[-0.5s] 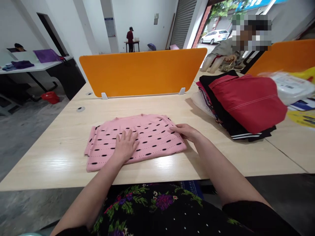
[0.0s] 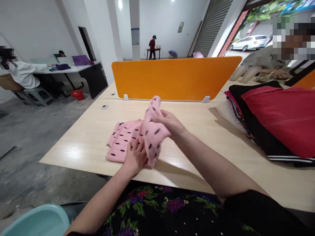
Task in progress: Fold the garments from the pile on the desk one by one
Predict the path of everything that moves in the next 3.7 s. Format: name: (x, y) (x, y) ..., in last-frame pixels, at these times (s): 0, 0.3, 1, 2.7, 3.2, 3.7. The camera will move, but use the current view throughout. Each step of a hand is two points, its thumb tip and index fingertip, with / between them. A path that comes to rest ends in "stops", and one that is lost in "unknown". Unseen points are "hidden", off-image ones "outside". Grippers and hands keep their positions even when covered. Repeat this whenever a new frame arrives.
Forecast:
pink knit top with black dashes: (143, 136) (130, 141) (133, 144) outside hidden hidden
left hand: (148, 156)/(150, 145) (144, 163)/(147, 155) (127, 156)/(128, 146) outside unknown
right hand: (149, 119)/(147, 113) (112, 136)/(113, 129) (131, 137)/(132, 129) (62, 212)/(53, 195) (150, 156)/(148, 152) (244, 136)/(238, 133)

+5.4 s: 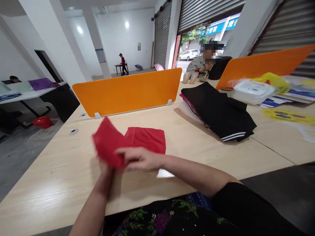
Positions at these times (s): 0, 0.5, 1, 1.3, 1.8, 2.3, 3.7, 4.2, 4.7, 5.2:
red jacket with white stitching: (125, 144) (120, 186) (140, 158) (142, 156) (161, 174) (157, 179) (144, 162) (140, 160) (142, 161) (139, 159)
right hand: (128, 171)/(131, 169) (147, 144)/(147, 138) (171, 129)/(173, 131) (176, 125)/(173, 124) (195, 126)/(194, 129) (165, 131)/(164, 129) (165, 143)/(162, 138) (141, 137)/(138, 135) unknown

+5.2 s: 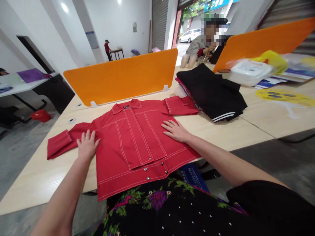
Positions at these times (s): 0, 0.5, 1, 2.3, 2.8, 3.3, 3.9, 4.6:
red jacket with white stitching: (136, 141) (136, 141) (136, 141) (136, 141) (130, 138) (126, 136) (132, 141) (131, 143)
left hand: (100, 139)/(95, 131) (92, 152)/(96, 145) (107, 136)/(106, 131) (133, 135)/(131, 127) (134, 135)/(131, 127) (134, 135)/(132, 127) (130, 133)/(128, 127) (119, 132)/(118, 127)
right hand: (164, 133)/(161, 126) (157, 129)/(156, 124) (149, 122)/(148, 117) (165, 115)/(167, 107) (174, 105)/(174, 108) (193, 52)/(190, 54) (147, 116)/(147, 112) (143, 118)/(143, 114)

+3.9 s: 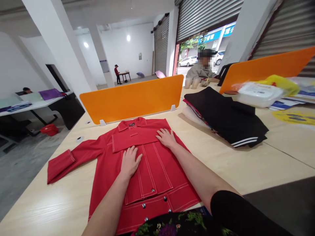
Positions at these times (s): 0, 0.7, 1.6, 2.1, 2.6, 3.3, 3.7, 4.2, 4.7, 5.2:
left hand: (139, 154)/(137, 148) (128, 153)/(126, 146) (66, 167)/(61, 167) (79, 117)/(79, 115) (111, 145)/(108, 140) (107, 144)/(104, 141) (110, 148)/(110, 144) (114, 149)/(113, 143) stops
right hand: (157, 135)/(157, 131) (153, 138)/(153, 133) (149, 143)/(147, 137) (149, 140)/(147, 136) (155, 136)/(150, 130) (161, 134)/(160, 124) (164, 132)/(162, 124) (151, 137)/(152, 132) (152, 136)/(154, 131) (151, 137)/(151, 130)

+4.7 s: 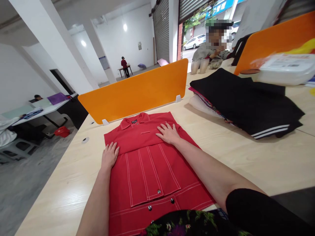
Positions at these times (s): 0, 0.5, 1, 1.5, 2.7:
left hand: (118, 149)/(117, 143) (118, 149)/(117, 143) (118, 143)/(117, 138) (122, 145)/(119, 140) (119, 214)/(126, 197)

